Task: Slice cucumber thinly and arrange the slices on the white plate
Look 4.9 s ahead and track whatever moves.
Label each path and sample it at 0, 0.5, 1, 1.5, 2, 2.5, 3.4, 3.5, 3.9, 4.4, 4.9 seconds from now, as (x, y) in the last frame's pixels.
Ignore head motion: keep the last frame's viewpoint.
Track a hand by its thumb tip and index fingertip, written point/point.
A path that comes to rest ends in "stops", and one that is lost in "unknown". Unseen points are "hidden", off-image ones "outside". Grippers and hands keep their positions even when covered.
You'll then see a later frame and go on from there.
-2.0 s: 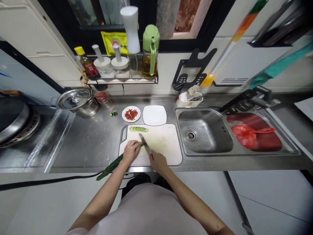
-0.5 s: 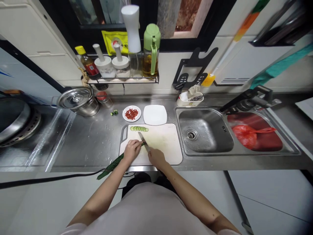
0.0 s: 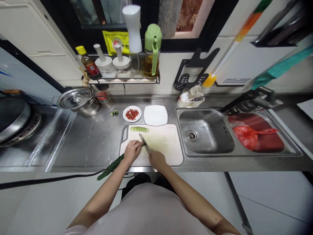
kitchen knife with black handle: (147, 148) (145, 145) (150, 144) (161, 148) (166, 150) (168, 150) (162, 143) (160, 144) (149, 147) stops
thin cucumber slice: hidden hidden hidden (154, 140) (153, 139) (149, 131) stops
left hand: (141, 145)/(144, 143) (141, 145)/(144, 143) (141, 145)/(143, 143) (145, 140)/(146, 135) (153, 138)/(153, 138) (148, 131)/(148, 130) (141, 136)/(141, 135) (141, 141)/(143, 139) (141, 145)/(143, 143) stops
right hand: (151, 154)/(150, 154) (149, 151)/(148, 151) (156, 151)/(154, 148) (166, 150)/(162, 143) (167, 153)/(165, 146) (170, 155)/(169, 147) (166, 150)/(164, 147) (162, 150)/(161, 149) (152, 152)/(152, 154) stops

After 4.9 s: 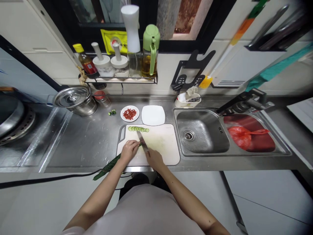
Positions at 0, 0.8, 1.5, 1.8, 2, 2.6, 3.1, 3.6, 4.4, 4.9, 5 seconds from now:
kitchen knife with black handle: (145, 146) (144, 145) (142, 145) (142, 145) (142, 144) (155, 144) (164, 146) (162, 147) (163, 146) stops
thin cucumber slice: hidden hidden hidden hidden hidden hidden (152, 140) (149, 133) (150, 130) stops
left hand: (139, 145)/(141, 143) (139, 145)/(141, 143) (139, 145)/(141, 143) (139, 144)/(141, 143) (139, 144)/(141, 143) (134, 140)/(135, 138) (153, 140)/(153, 138) (147, 132)/(149, 132) (149, 128)/(150, 130) (134, 144)/(133, 139) (131, 151)/(129, 144)
right hand: (148, 152)/(147, 152) (147, 151)/(147, 152) (146, 151)/(146, 151) (145, 150)/(145, 150) (146, 150)/(145, 150) (161, 147)/(158, 142) (164, 146)/(160, 140) (166, 149)/(163, 143) (166, 149)/(163, 143) stops

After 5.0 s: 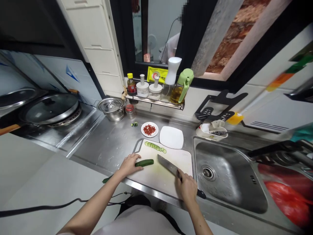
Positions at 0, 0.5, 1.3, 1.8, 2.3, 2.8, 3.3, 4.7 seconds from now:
kitchen knife with black handle: (177, 172) (175, 171) (178, 171) (178, 171) (178, 173) (181, 170) (182, 172) (163, 175)
long dark green cucumber: (128, 168) (127, 167) (118, 145) stops
thin cucumber slice: (165, 151) (165, 151) (165, 151) (165, 151) (165, 151) (164, 151) (165, 152) (151, 159)
left hand: (142, 167)/(141, 159) (134, 167)/(137, 161) (125, 142)/(123, 138) (126, 140)/(124, 136) (131, 140)/(128, 135) (164, 152)/(165, 149) (164, 153)/(166, 152) (148, 156)/(148, 155)
right hand: (180, 176)/(178, 170) (178, 174)/(177, 169) (180, 173)/(179, 170) (180, 172)/(179, 170) (181, 176)/(180, 172) (184, 177)/(182, 175) (184, 177)/(181, 177) (167, 179)/(167, 182)

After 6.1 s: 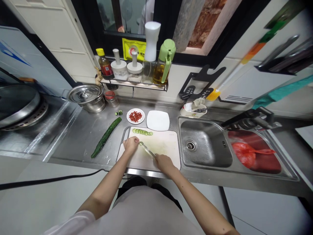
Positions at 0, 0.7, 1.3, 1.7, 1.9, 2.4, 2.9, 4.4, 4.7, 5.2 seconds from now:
kitchen knife with black handle: (152, 154) (152, 154) (152, 155) (153, 155) (154, 157) (158, 160) (161, 158) (165, 157) (161, 159) (154, 158)
thin cucumber slice: (151, 134) (151, 134) (151, 134) (151, 134) (151, 134) (151, 134) (151, 134) (149, 139) (142, 145) (141, 145)
thin cucumber slice: (141, 144) (141, 143) (141, 143) (141, 144) (141, 143) (141, 143) (134, 137) stops
left hand: (139, 142)/(139, 141) (139, 141)/(139, 141) (139, 141)/(138, 141) (139, 141)/(139, 141) (139, 141)/(139, 141) (140, 144)/(140, 142) (131, 136)/(132, 135) (148, 138)/(149, 139) (140, 144)/(141, 144) (138, 144)/(140, 143)
right hand: (158, 159)/(156, 159) (158, 159)/(156, 159) (158, 160)/(156, 159) (158, 160)/(157, 160) (160, 163)/(158, 162) (163, 165)/(162, 166) (166, 162)/(165, 164) (170, 163)/(169, 164) (165, 163)/(164, 164) (159, 162)/(159, 164)

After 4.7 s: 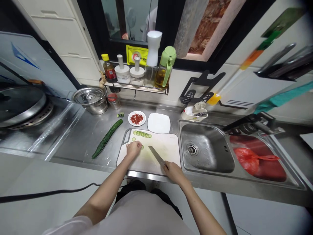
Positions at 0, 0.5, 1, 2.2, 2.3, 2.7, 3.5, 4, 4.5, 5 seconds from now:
kitchen knife with black handle: (161, 161) (154, 160) (154, 162) (152, 159) (151, 160) (151, 160) (152, 159) (152, 159) (153, 161) (158, 161)
right hand: (165, 166)/(164, 167) (159, 165)/(158, 166) (158, 166)/(158, 167) (156, 165)/(156, 166) (156, 165)/(155, 165) (156, 165)/(155, 165) (158, 165)/(155, 165) (158, 165)/(156, 165) (158, 166)/(157, 166) (162, 167)/(161, 168)

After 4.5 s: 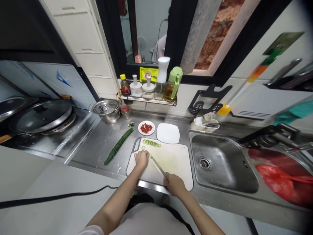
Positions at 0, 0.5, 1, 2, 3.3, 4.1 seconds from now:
kitchen knife with black handle: (162, 172) (168, 172) (169, 171) (173, 169) (174, 171) (166, 171)
thin cucumber slice: (151, 157) (151, 156) (146, 154) (143, 148) stops
thin cucumber slice: (159, 146) (159, 146) (159, 146) (159, 146) (155, 157) (153, 158)
left hand: (147, 154)/(149, 156) (149, 157)/(150, 155) (146, 153)/(146, 153) (144, 147)/(145, 145) (155, 156)/(155, 156) (150, 155)/(151, 155)
right hand: (168, 177)/(166, 177) (172, 178)/(171, 180) (173, 177)/(172, 179) (176, 175)/(176, 178) (178, 177)/(177, 179) (172, 178)/(170, 179)

